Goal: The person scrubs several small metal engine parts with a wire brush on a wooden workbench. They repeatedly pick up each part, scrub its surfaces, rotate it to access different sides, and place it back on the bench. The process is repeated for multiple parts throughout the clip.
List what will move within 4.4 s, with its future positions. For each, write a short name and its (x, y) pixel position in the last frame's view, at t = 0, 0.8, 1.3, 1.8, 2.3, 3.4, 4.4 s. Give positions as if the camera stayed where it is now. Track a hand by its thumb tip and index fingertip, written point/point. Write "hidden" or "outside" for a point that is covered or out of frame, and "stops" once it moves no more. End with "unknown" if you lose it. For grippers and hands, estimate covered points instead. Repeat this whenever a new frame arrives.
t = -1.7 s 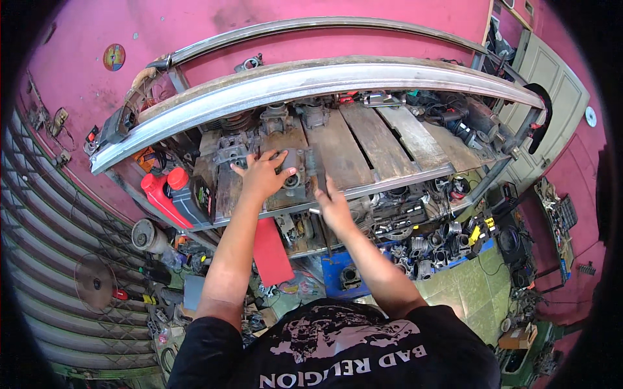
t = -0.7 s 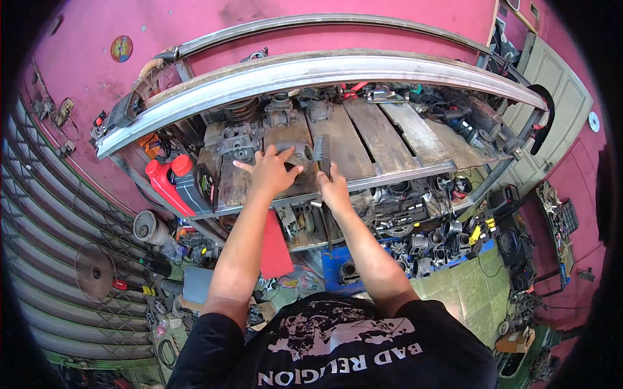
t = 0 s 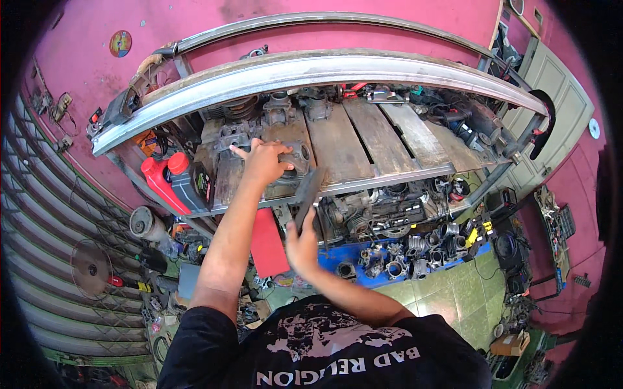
wire brush: (309, 197) (309, 166) (311, 196) (300, 205) (306, 185) (314, 190) (306, 182)
left hand: (288, 168)/(288, 151) (286, 167)/(287, 151) (290, 166)/(283, 142) (306, 158)/(272, 148) (285, 163)/(269, 155) (296, 166)/(288, 140) (296, 162)/(289, 144)
right hand: (293, 217)/(314, 199) (306, 193)/(321, 166) (299, 227)/(321, 204) (284, 230)/(308, 208) (291, 213)/(311, 194) (303, 212)/(322, 193) (295, 217)/(317, 189)

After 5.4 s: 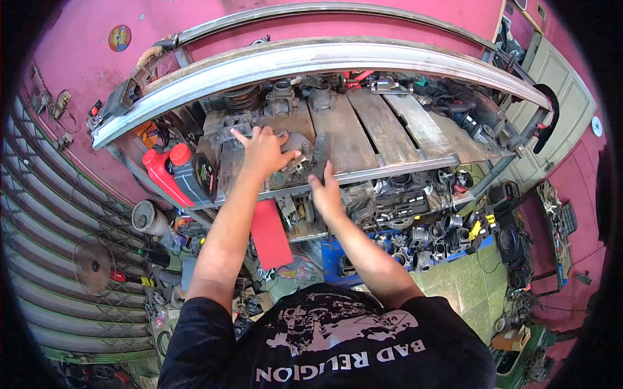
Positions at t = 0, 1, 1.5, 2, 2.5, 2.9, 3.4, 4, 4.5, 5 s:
wire brush: (319, 160) (340, 176) (337, 137) (338, 139) (338, 139) (338, 139) (338, 139) (338, 139) (338, 139) hidden
dull grey cylinder head: (293, 156) (288, 156) (284, 152) (267, 157) (240, 163) (239, 157) (240, 153) (237, 163) (232, 155) (232, 155)
left hand: (298, 156)/(285, 137) (291, 150)/(273, 137) (298, 174)/(277, 165) (270, 181)/(257, 171) (239, 187)/(220, 172) (245, 182)/(228, 161) (245, 175)/(229, 155) (256, 199)/(243, 177) (295, 293)/(299, 283) (352, 294)/(355, 286)
right hand: (309, 177)/(332, 161) (326, 205)/(345, 182) (340, 160)/(336, 150) (288, 170)/(291, 146) (255, 182)/(265, 161) (251, 179)/(263, 159) (250, 172)/(261, 156) (259, 188)/(266, 166) (351, 299)/(359, 289) (391, 305)/(401, 300)

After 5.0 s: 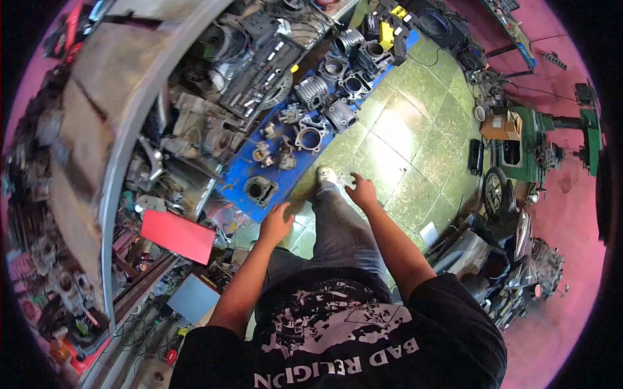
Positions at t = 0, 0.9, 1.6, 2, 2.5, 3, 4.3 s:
silver cylinder head with round opening: (341, 115) (342, 115) (351, 119) (367, 136) (370, 118) (356, 148) (75, 247)
left hand: (293, 216)/(288, 203) (324, 128)/(327, 108) (339, 137)/(334, 118) (356, 151)/(351, 133) (356, 136)/(353, 117) (343, 174)/(335, 149) (90, 250)/(75, 247)
right hand: (345, 188)/(352, 172) (331, 138)/(355, 117) (350, 143)/(361, 116) (365, 160)/(376, 133) (370, 142)/(381, 116) (361, 177)/(371, 139) (102, 240)/(63, 190)

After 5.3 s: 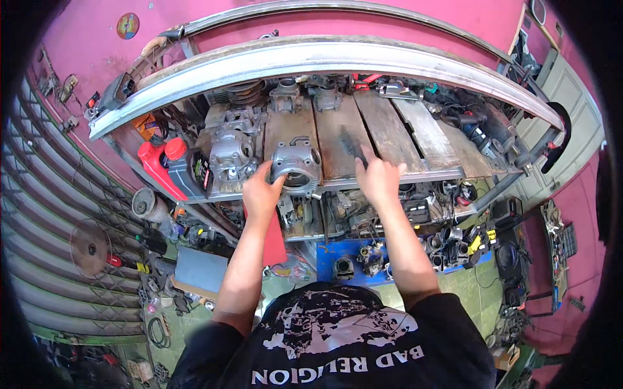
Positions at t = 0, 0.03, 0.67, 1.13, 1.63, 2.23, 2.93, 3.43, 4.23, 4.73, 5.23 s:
wire brush: (352, 149) (350, 153) (298, 171) (292, 162) (283, 171) (316, 135) (328, 158) (330, 159) (330, 201) (325, 198) (322, 200)
right hand: (358, 159)/(363, 149) (356, 164)/(361, 152) (299, 209)/(307, 185) (296, 202)/(297, 178) (296, 201)/(294, 178) (318, 168)/(323, 148) (335, 187)/(340, 164) (327, 189)/(337, 168) (326, 228)/(332, 209) (314, 222)/(330, 201) (304, 225)/(327, 205)

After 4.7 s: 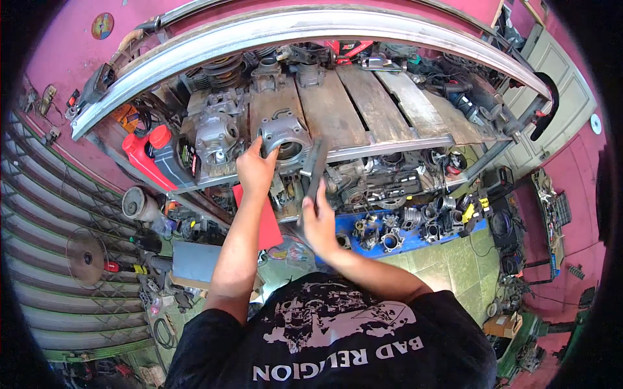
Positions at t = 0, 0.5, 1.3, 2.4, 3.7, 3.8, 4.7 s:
wire brush: (316, 171) (314, 174) (319, 152) (316, 149) (310, 143) (310, 145) (300, 146)
silver cylinder head with round opening: (285, 140) (286, 139) (291, 133) (284, 133) (278, 132) stops
left hand: (278, 146)/(265, 136) (279, 146)/(265, 137) (294, 139)/(278, 121) (283, 138)/(274, 119) (286, 146)/(270, 131) (282, 145)/(269, 127) (275, 147)/(267, 126)
right hand: (308, 197)/(322, 175) (298, 201)/(319, 179) (308, 178)/(323, 158) (307, 188)/(325, 158) (302, 168)/(318, 149) (301, 170)/(319, 150) (281, 189)/(299, 152)

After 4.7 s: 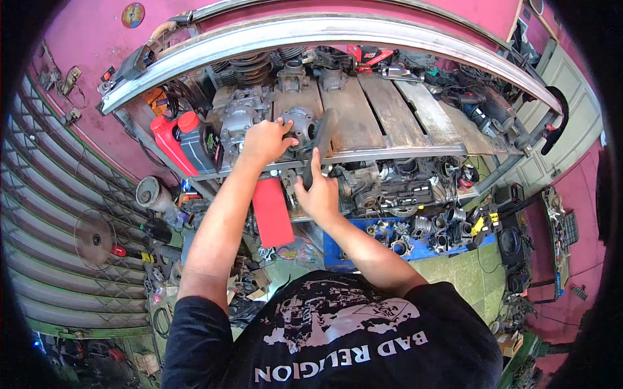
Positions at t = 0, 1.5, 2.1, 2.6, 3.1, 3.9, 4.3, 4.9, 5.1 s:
wire brush: (320, 144) (325, 141) (325, 144) (334, 137) (335, 146) (318, 179) (329, 127) (318, 146) (321, 162)
left hand: (296, 143)/(290, 124) (296, 135)/(293, 116) (291, 131)/(288, 103) (301, 141)/(295, 117) (304, 145)/(298, 121) (314, 142)/(303, 122) (308, 141)/(302, 121) (281, 156)/(274, 137) (274, 161)/(267, 141)
right hand: (299, 183)/(319, 149) (312, 161)/(332, 141) (309, 164)/(331, 145) (322, 151)/(340, 137) (319, 164)/(340, 145) (303, 205)/(328, 177) (322, 162)/(339, 132) (321, 198)/(327, 167) (326, 202)/(327, 178)

